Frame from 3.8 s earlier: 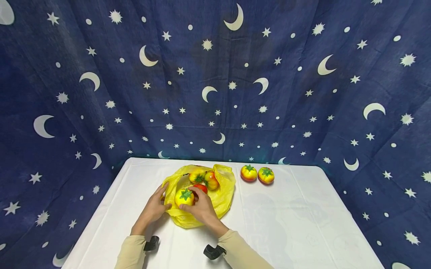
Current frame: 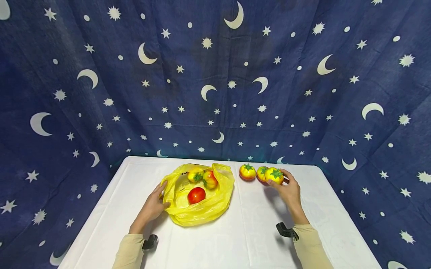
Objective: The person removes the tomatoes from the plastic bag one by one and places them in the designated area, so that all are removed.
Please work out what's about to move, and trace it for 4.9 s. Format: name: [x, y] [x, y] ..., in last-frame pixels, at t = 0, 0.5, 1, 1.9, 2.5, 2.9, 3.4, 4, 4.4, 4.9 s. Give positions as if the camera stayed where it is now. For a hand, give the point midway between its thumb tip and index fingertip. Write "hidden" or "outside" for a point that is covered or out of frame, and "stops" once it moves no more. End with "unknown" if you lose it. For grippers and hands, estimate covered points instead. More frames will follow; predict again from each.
yellow-red tomato with green stem: [274, 177] [281, 177] stops
right hand: [277, 176] [284, 176] [287, 180] [285, 178] [289, 173] [282, 169] [265, 171] [240, 175] [225, 179] [219, 182]

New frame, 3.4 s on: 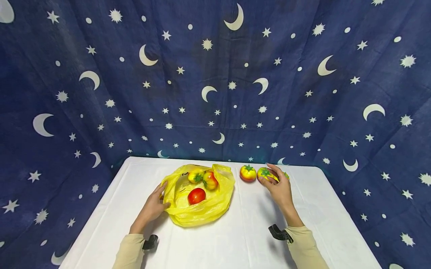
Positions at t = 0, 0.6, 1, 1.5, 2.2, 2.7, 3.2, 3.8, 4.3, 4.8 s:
right hand: [265, 172] [240, 176] [225, 180] [219, 183] [212, 181] stops

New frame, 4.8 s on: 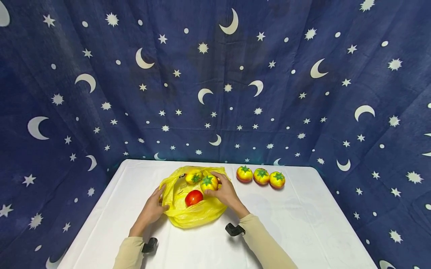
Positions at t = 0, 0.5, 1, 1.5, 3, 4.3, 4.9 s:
yellow-red tomato with green stem: [209, 184] [210, 183] [219, 182] [228, 183] [241, 188] stops
right hand: [209, 183] [209, 182] [219, 181] [229, 181] [242, 187] [250, 183] [243, 178]

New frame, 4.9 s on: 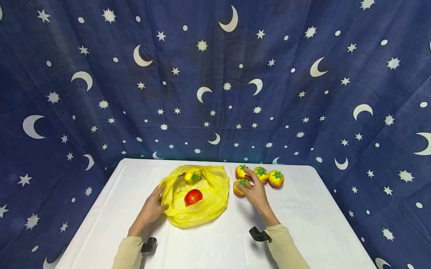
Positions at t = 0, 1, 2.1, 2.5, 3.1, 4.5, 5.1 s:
right hand: [242, 177] [213, 182] [199, 178] [198, 177] [196, 176] stops

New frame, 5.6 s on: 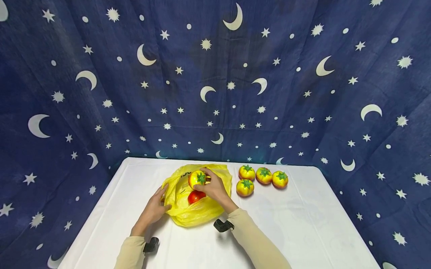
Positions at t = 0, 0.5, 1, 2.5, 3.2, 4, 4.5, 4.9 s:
yellow-red tomato with green stem: [197, 179] [198, 182] [202, 185] [231, 187] [247, 186] [262, 186] [264, 188] [264, 190]
right hand: [198, 179] [198, 181] [203, 184] [231, 185] [248, 185] [263, 184] [267, 187] [267, 189]

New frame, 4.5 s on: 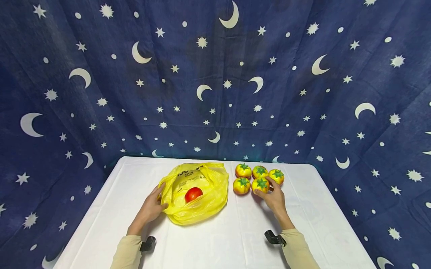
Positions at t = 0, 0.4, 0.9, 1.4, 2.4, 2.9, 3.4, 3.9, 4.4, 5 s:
right hand: [264, 185] [263, 187] [263, 186] [266, 187] [266, 176] [255, 175] [235, 176] [220, 181] [210, 183] [200, 186]

